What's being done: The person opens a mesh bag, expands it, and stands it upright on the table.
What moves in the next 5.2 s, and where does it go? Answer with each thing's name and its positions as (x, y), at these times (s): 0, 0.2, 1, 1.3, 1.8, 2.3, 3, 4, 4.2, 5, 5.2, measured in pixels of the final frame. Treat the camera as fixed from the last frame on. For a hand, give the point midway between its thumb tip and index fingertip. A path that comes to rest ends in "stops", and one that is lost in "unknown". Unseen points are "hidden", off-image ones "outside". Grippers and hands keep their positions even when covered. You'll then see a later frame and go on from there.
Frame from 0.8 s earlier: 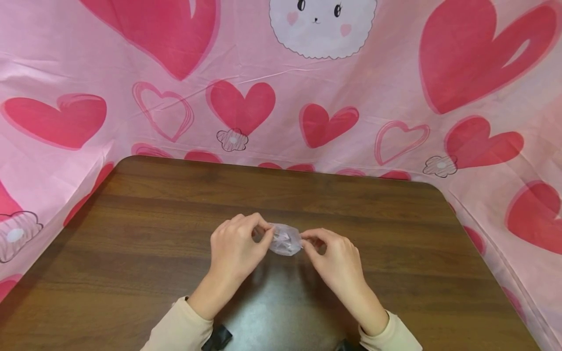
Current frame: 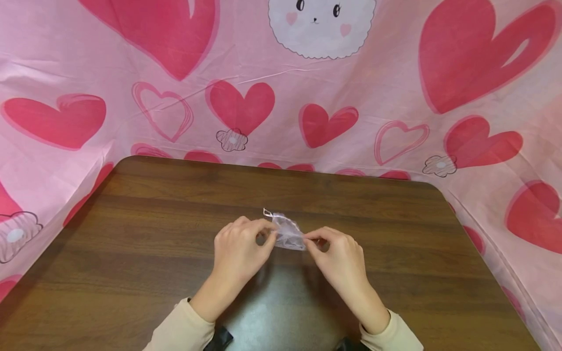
small white mesh drawstring bag: (287, 233) (289, 232) (288, 253) (288, 245) (290, 246) (288, 241) (289, 252) (289, 249) (288, 252) (291, 247) (290, 244)
left hand: (273, 232) (276, 237) (282, 239) (276, 235) (279, 239) (275, 239) (283, 240) stops

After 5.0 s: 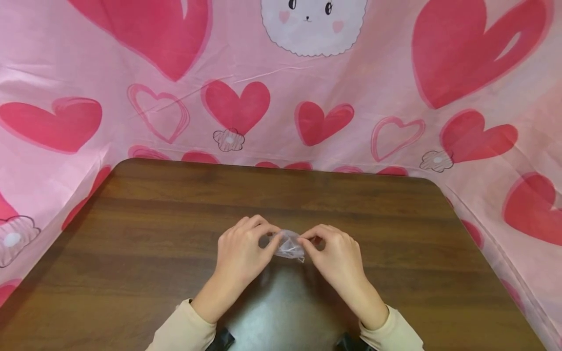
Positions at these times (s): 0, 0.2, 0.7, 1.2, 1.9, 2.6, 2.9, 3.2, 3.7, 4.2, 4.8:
small white mesh drawstring bag: (289, 245) (287, 242) (288, 243) (283, 245) (288, 245) (280, 237) (277, 235) (276, 230) (284, 229) (292, 218) (289, 221)
left hand: (281, 236) (278, 235) (278, 238) (276, 234) (279, 236) (269, 224) (266, 221) (265, 220) (272, 226) (276, 231) (263, 221)
right hand: (300, 241) (301, 238) (300, 241) (296, 246) (299, 241) (303, 233) (306, 232) (310, 231) (306, 231) (314, 225) (315, 225)

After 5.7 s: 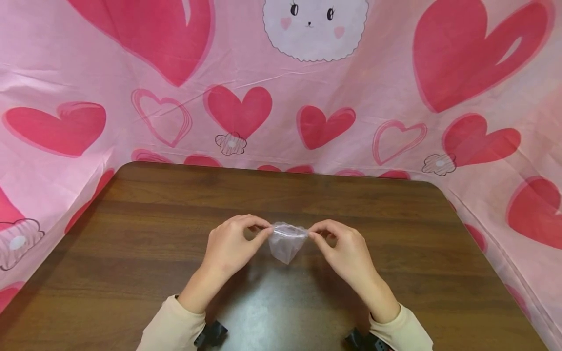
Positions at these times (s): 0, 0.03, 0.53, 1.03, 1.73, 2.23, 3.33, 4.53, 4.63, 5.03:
small white mesh drawstring bag: (287, 241) (287, 241) (287, 249) (289, 253) (288, 254) (288, 256) (287, 257) (290, 260) (289, 260) (287, 256)
left hand: (271, 231) (272, 232) (272, 241) (272, 246) (275, 243) (277, 238) (282, 244) (279, 250) (284, 250) (284, 240)
right hand: (310, 237) (310, 237) (309, 244) (309, 249) (307, 244) (304, 240) (297, 246) (301, 249) (299, 247) (296, 248)

